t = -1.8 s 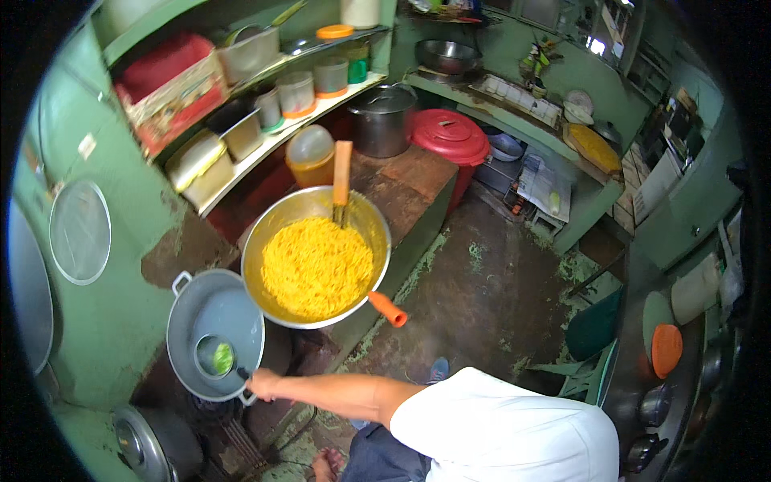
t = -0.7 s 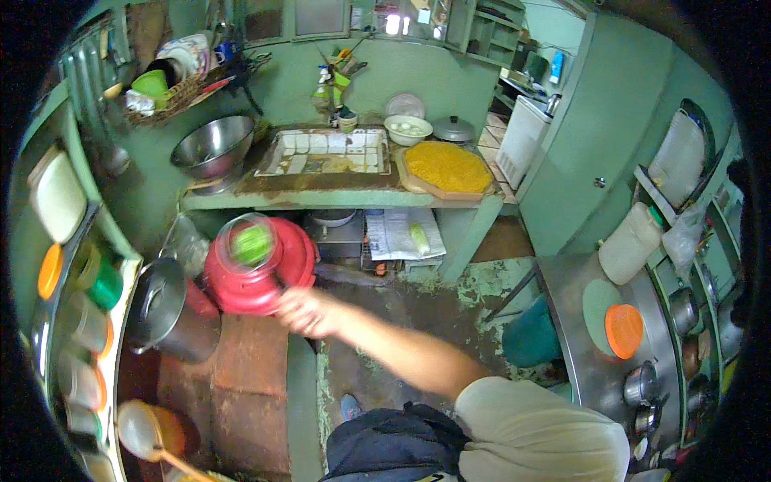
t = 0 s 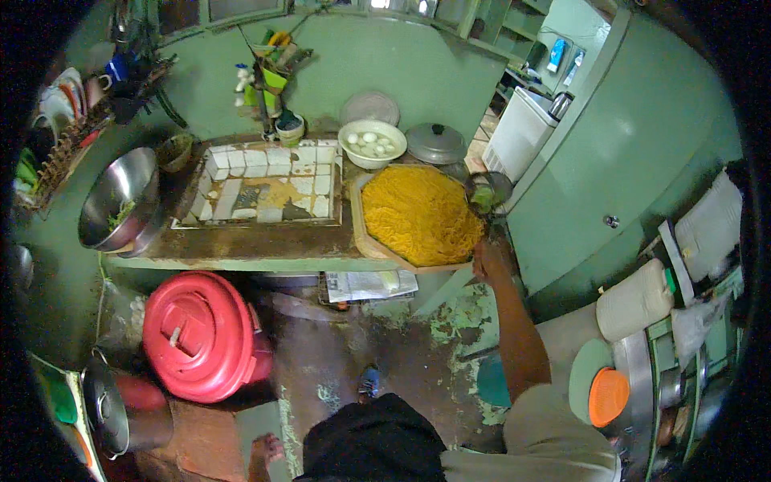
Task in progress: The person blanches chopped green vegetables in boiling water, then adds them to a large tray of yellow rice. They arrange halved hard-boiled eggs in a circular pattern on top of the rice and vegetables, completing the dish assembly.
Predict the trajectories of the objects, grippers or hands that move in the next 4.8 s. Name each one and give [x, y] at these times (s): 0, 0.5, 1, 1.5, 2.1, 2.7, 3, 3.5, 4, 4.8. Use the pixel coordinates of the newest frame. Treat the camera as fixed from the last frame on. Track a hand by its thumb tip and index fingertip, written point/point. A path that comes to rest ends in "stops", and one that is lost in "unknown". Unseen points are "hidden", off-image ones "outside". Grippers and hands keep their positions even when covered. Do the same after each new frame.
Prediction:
mesh strainer with black handle: [487, 193] [458, 139] [419, 162] [146, 159] [106, 206] stops
bunch of blanched chopped greens: [484, 196] [420, 207] [420, 207] [420, 207] [420, 207] [420, 207] [420, 207] [420, 207] [420, 207] [411, 207]
metal pot lid with black knob: [436, 142] [436, 142] [436, 142] [436, 142] [436, 142] [436, 142] [436, 142] [414, 108] stops
small table knife: hidden hidden hidden hidden hidden hidden hidden [431, 146] [436, 139] [431, 202]
left hand: [259, 434]/[270, 435] [288, 365]/[296, 366] [280, 395]/[285, 396] [226, 355]/[235, 356] [235, 328]/[244, 328] [265, 318]/[272, 320] [289, 319]/[296, 321] [294, 329]/[300, 333] [306, 331]/[314, 334] [294, 348]/[304, 348]
right hand: [479, 247]/[479, 258] [467, 243]/[482, 226] [436, 228]/[437, 231] [204, 188]/[203, 185] [187, 251]/[188, 246] [451, 163]/[448, 168] [443, 160]/[441, 166] [427, 100]/[425, 103] [440, 151]/[442, 146] [446, 203]/[444, 200]

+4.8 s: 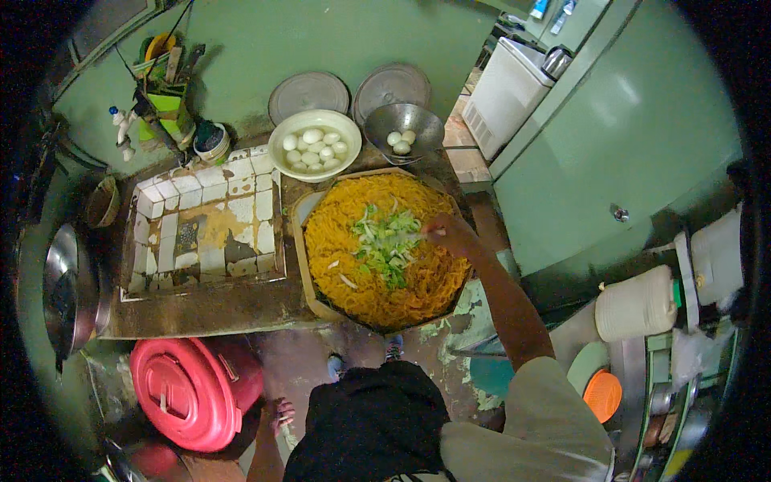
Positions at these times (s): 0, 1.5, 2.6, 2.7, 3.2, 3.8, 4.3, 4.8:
small table knife: [413, 235] [423, 285] [427, 312] [430, 311] [436, 307] [464, 262] [450, 270] [446, 228]
left hand: [274, 400]/[284, 400] [262, 355]/[272, 358] [275, 348]/[282, 351] [274, 344]/[281, 349] [271, 363]/[279, 362] [282, 342]/[289, 345] [295, 339]/[300, 342] [284, 355]/[288, 358]
right hand: [433, 232]/[431, 227] [434, 303]/[438, 294] [440, 330]/[441, 323] [446, 329]/[447, 322] [448, 319]/[450, 312] [478, 277]/[480, 269] [462, 288]/[463, 278] [457, 248]/[455, 240]

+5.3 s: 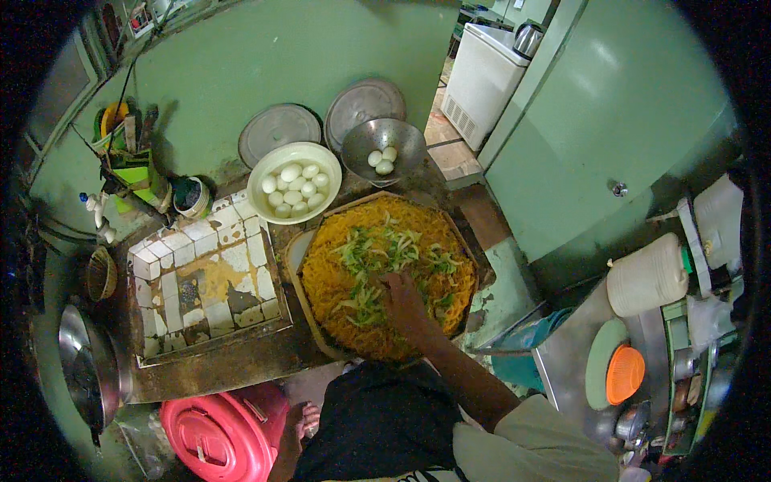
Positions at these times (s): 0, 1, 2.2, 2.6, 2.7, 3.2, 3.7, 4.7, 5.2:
small table knife: [376, 277] [416, 314] [448, 213] [436, 210] [424, 223] [390, 231] [426, 247] [440, 285] [441, 344]
left hand: [303, 402]/[304, 406] [284, 403]/[293, 401] [322, 416]/[320, 421] [320, 401]/[317, 407] [318, 399]/[322, 402] [317, 410]/[323, 411] [319, 413]/[318, 419] [315, 403]/[315, 405] [294, 398]/[299, 398]
right hand: [387, 291]/[384, 280] [422, 340]/[423, 326] [463, 221]/[464, 216] [449, 231]/[447, 223] [445, 231]/[443, 223] [414, 235]/[409, 226] [454, 251]/[451, 245] [468, 291]/[464, 284] [466, 359]/[462, 349]

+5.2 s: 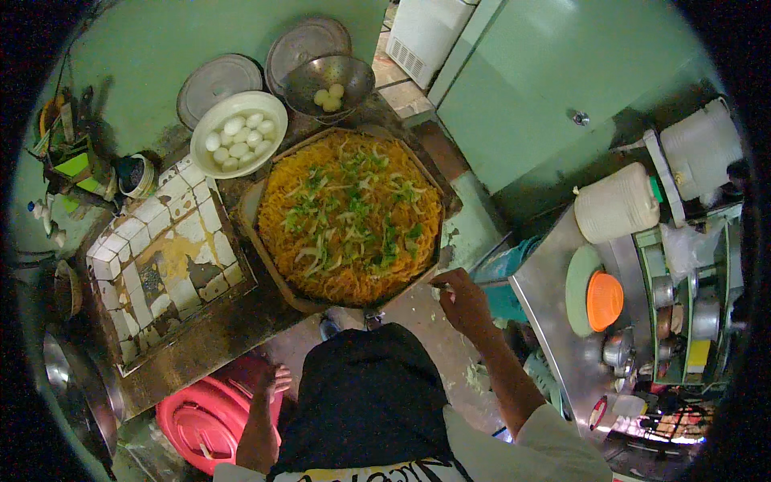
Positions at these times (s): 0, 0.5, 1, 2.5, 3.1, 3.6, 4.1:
small table knife: [417, 278] [412, 299] [424, 325] [406, 206] [457, 211] [390, 167] [395, 275]
peeled hard-boiled egg: [322, 98] [322, 98] [322, 98] [322, 98] [312, 100] [284, 167] [355, 303]
left hand: [277, 367]/[283, 366] [279, 375]/[285, 373] [270, 370]/[277, 369] [299, 261]/[303, 257] [330, 114]/[327, 103] [295, 174]/[272, 158] [370, 310]/[346, 294]
right hand: [447, 292]/[440, 282] [431, 322]/[431, 319] [444, 344]/[442, 343] [434, 221]/[432, 210] [478, 227]/[478, 224] [416, 173]/[412, 166] [419, 304]/[415, 303]

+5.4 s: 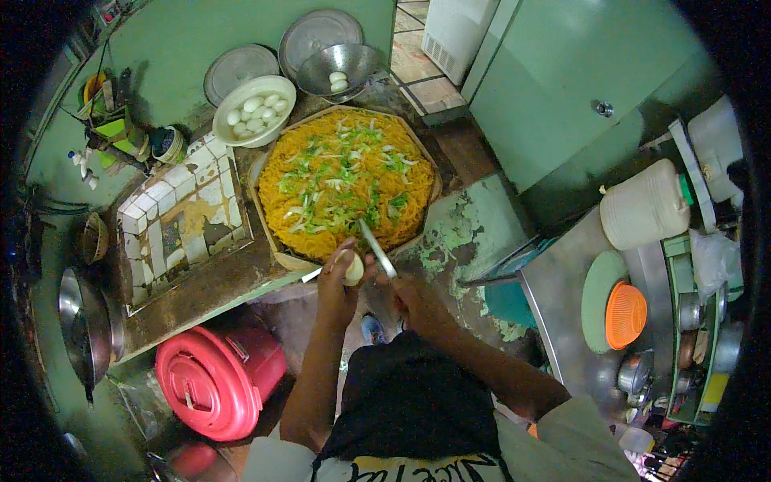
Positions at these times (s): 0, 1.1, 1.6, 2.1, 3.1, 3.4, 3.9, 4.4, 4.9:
small table knife: [378, 249] [400, 228] [406, 248] [390, 261] [352, 257] [344, 277] [319, 276] [321, 266] [417, 208]
peeled hard-boiled egg: [351, 269] [405, 219] [393, 236] [382, 239] [338, 246] [325, 252] [305, 253] [306, 243] [405, 208]
left hand: [349, 255]/[353, 244] [399, 240]/[390, 226] [379, 247]/[378, 239] [374, 253]/[372, 244] [335, 257]/[334, 247] [320, 254]/[321, 248] [300, 252]/[301, 247] [300, 252]/[302, 241] [402, 216]/[400, 212]
right hand: [391, 294]/[385, 277] [427, 246]/[418, 241] [424, 262]/[419, 252] [407, 278]/[403, 271] [365, 282]/[361, 276] [350, 291]/[350, 281] [323, 293]/[323, 283] [336, 283]/[334, 272] [439, 217]/[434, 216]

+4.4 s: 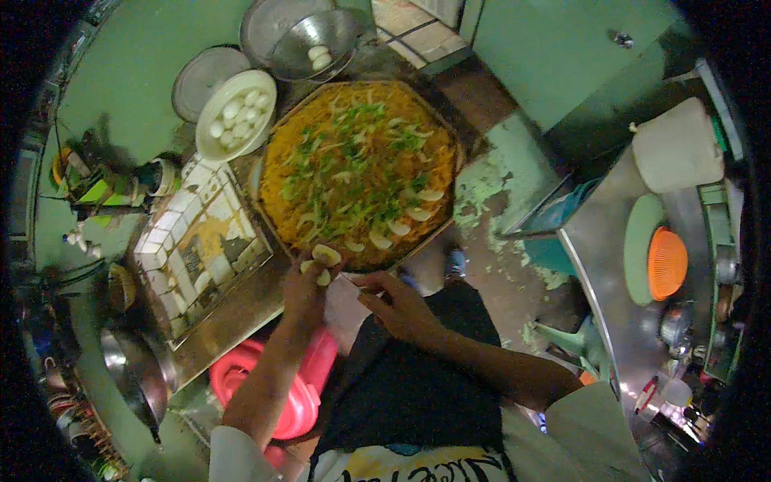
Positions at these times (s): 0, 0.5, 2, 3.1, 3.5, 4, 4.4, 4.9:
small table knife: [347, 277] [442, 187] [447, 135] [411, 105] [405, 93] [410, 74] [432, 101] [470, 137]
peeled hard-boiled egg: [324, 258] [426, 203] [442, 160] [419, 140] [408, 129] [351, 195] [308, 242] [267, 289]
left hand: [322, 262]/[321, 248] [425, 199]/[423, 193] [429, 152]/[424, 144] [406, 134]/[404, 126] [394, 124]/[391, 117] [361, 183]/[348, 181] [296, 235]/[291, 233] [260, 283]/[261, 269]
right hand: [366, 294]/[362, 279] [468, 195]/[462, 193] [477, 124]/[466, 126] [427, 88]/[427, 98] [422, 81]/[417, 86] [432, 61]/[426, 70] [463, 103]/[455, 106] [491, 152]/[487, 142]

